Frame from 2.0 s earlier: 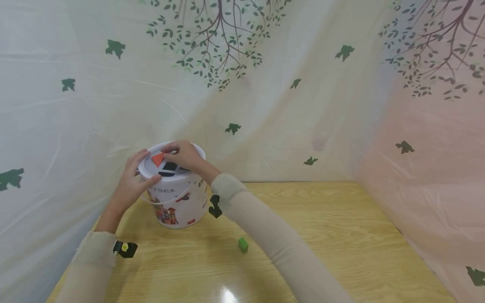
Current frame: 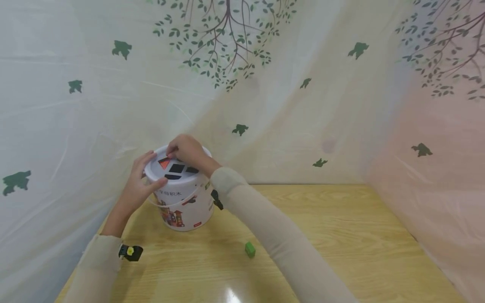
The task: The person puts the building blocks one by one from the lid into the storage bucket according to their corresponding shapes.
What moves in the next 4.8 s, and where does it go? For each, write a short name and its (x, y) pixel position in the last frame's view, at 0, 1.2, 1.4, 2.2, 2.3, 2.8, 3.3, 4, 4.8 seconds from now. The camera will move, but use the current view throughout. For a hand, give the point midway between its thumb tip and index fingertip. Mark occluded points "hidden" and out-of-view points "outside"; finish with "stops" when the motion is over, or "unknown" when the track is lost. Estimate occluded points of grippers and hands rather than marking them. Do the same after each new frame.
green rectangular block: (249, 249) (249, 249) (249, 249) (249, 249) (249, 249) (251, 250) (250, 249) (252, 247) (254, 239)
right hand: (169, 155) (184, 150) (191, 152) (236, 215) (239, 226) (249, 256) (249, 253) (252, 248) (254, 241)

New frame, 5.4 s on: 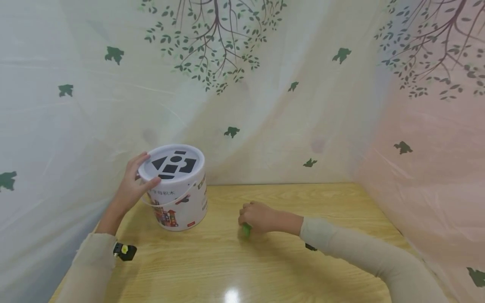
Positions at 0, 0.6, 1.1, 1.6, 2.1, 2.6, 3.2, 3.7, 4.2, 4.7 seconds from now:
green rectangular block: (246, 229) (241, 194) (232, 161) (213, 146) (194, 144) (184, 147) (182, 148) stops
right hand: (248, 228) (242, 194) (234, 160) (215, 145) (196, 142) (187, 145) (184, 145) stops

